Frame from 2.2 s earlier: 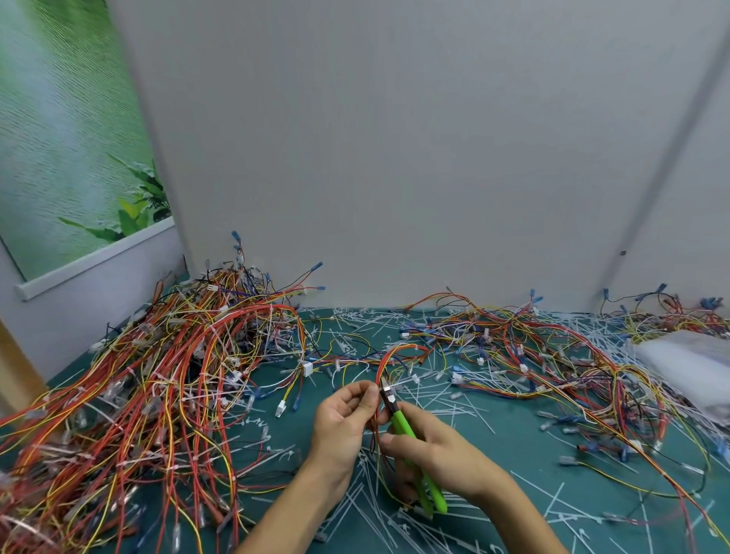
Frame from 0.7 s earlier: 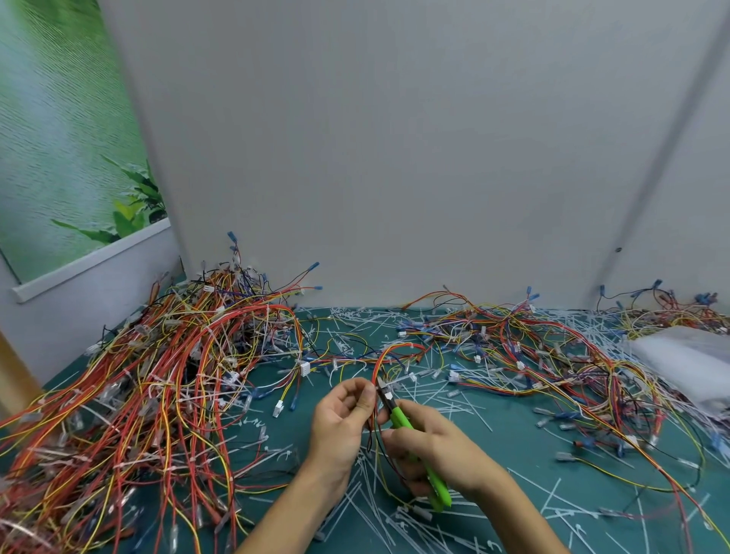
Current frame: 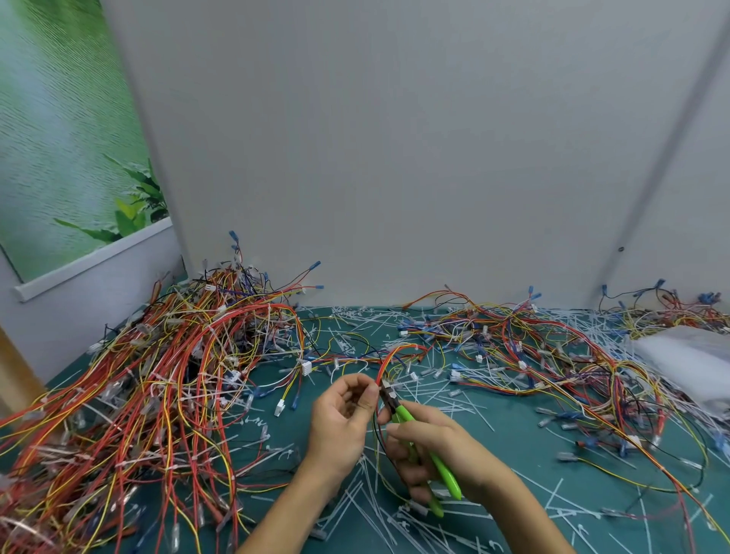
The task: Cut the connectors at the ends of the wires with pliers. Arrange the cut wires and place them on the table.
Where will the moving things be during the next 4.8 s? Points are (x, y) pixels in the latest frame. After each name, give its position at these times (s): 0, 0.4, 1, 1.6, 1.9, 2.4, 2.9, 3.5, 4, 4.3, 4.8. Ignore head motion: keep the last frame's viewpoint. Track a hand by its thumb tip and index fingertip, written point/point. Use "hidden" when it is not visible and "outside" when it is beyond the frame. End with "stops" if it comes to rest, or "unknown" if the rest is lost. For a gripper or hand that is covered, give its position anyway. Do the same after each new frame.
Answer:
green-handled cutting pliers: (417, 443) (419, 443) (412, 443) (404, 451) (405, 449) (407, 446) (426, 423) (466, 427) stops
red and yellow wire harness with connectors: (408, 345) (409, 346) (406, 345) (399, 341) (399, 340) (402, 341) (409, 347) (402, 343) (413, 356) (415, 360) (439, 318)
left hand: (374, 388)/(373, 387) (375, 388)/(374, 387) (371, 386)/(371, 387) (358, 380)/(359, 380) (358, 379)/(361, 381) (364, 383)/(366, 384) (380, 388)/(379, 385) (354, 373)/(360, 376) (372, 379)/(379, 386) (385, 388)/(385, 405) (406, 381)/(401, 387)
right hand: (385, 432)/(379, 424) (386, 432)/(380, 423) (380, 431)/(379, 425) (370, 441)/(368, 435) (372, 442)/(370, 434) (375, 435)/(373, 428) (396, 406)/(399, 400) (443, 409)/(465, 405) (421, 375)/(444, 346) (412, 363)/(412, 360) (427, 292)/(411, 308)

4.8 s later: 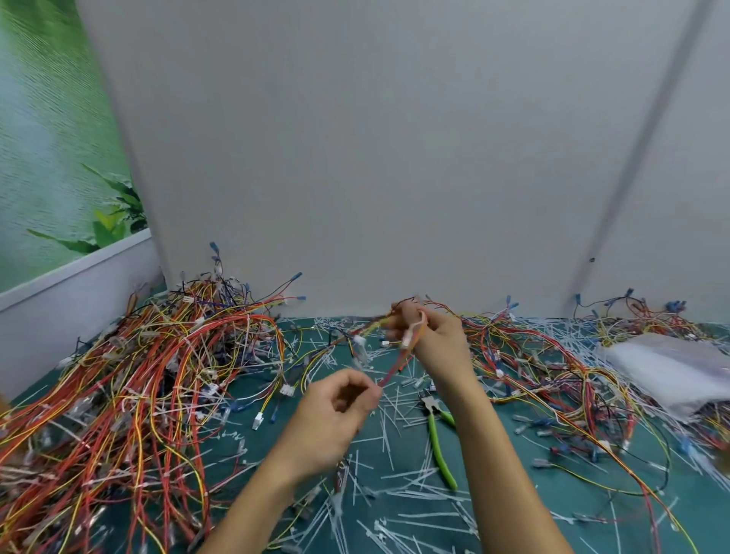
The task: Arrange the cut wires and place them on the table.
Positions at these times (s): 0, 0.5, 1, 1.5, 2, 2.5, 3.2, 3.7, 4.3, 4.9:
red and yellow wire harness with connectors: (415, 328) (448, 332) (411, 276) (405, 264) (411, 263) (409, 268) (358, 302) (342, 285) (354, 268) (363, 269)
left hand: (383, 391)/(378, 397) (403, 368)/(403, 367) (339, 297)/(350, 321) (310, 266)/(330, 289) (320, 282)/(338, 296) (312, 290)/(331, 305) (341, 298)/(350, 310) (318, 279)/(322, 286) (297, 273)/(313, 292) (305, 289)/(324, 282)
right hand: (405, 302)/(389, 318) (406, 294)/(391, 297) (421, 288)/(419, 337) (431, 276)/(410, 277) (439, 270)/(432, 266) (437, 271)/(428, 270) (372, 306)/(367, 305) (375, 308)/(366, 322) (397, 283)/(390, 272) (413, 289)/(396, 285)

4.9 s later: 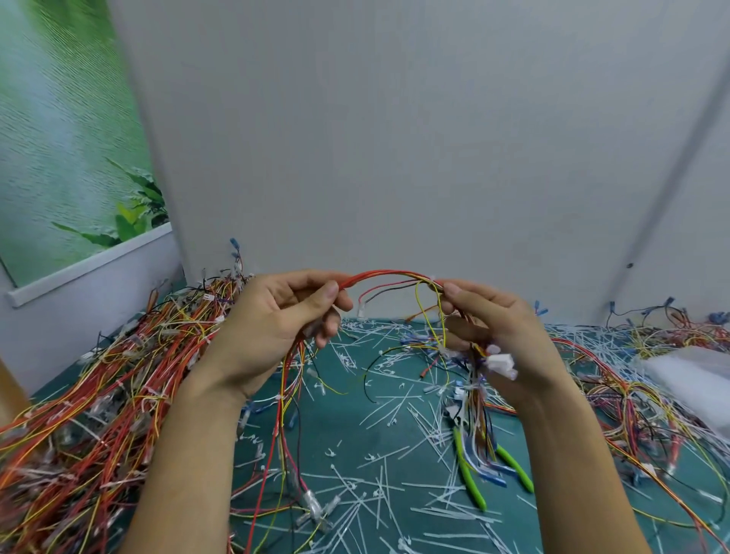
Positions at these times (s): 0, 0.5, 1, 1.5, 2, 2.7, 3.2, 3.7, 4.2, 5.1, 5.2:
red and yellow wire harness with connectors: (394, 273) (397, 274) (398, 295) (390, 296) (388, 293) (401, 283) (395, 301) (402, 314) (396, 309) stops
left hand: (333, 293)/(352, 286) (340, 295)/(357, 275) (394, 300)/(401, 291) (378, 298)/(383, 302) (357, 289)/(365, 308) (361, 283)/(371, 279) (358, 297)/(377, 302) (399, 314)/(406, 311) (372, 300)/(381, 316) (375, 314)/(380, 331) (375, 314)/(382, 336)
right hand: (447, 295)/(428, 290) (454, 288)/(442, 282) (405, 305)/(392, 299) (398, 314)/(410, 263) (435, 304)/(422, 312) (452, 299)/(460, 339) (435, 306)/(431, 340) (421, 312)/(416, 322) (444, 314)/(426, 308) (432, 295)/(415, 317) (438, 292)/(414, 315)

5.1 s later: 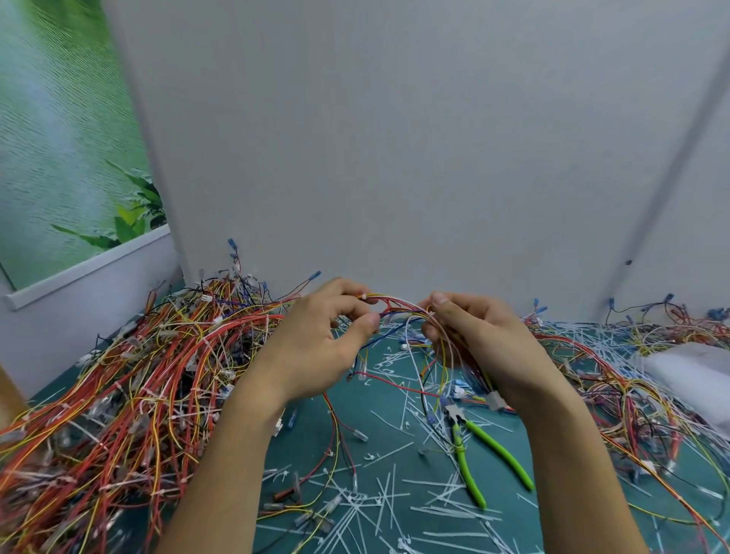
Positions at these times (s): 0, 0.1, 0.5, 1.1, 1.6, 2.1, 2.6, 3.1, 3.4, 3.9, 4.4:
red and yellow wire harness with connectors: (392, 304) (393, 305) (390, 305) (388, 300) (381, 292) (389, 315) (383, 288) (390, 291) (380, 300) (373, 290) (491, 192)
left hand: (374, 314)/(378, 330) (374, 313)/(381, 336) (379, 324)/(375, 333) (379, 316)/(377, 323) (388, 307)/(357, 307) (396, 322)/(400, 311) (350, 277)/(360, 283) (370, 287)/(372, 289) (383, 311)/(378, 289) (379, 294)/(364, 273) (374, 299)/(352, 277)
right hand: (430, 294)/(414, 317) (436, 291)/(413, 315) (428, 319)/(416, 315) (419, 314)/(414, 313) (420, 318)/(411, 308) (405, 324)/(416, 304) (428, 312)/(425, 303) (433, 305)/(432, 294) (443, 298)/(472, 241) (411, 316)/(436, 255) (516, 272)/(504, 269)

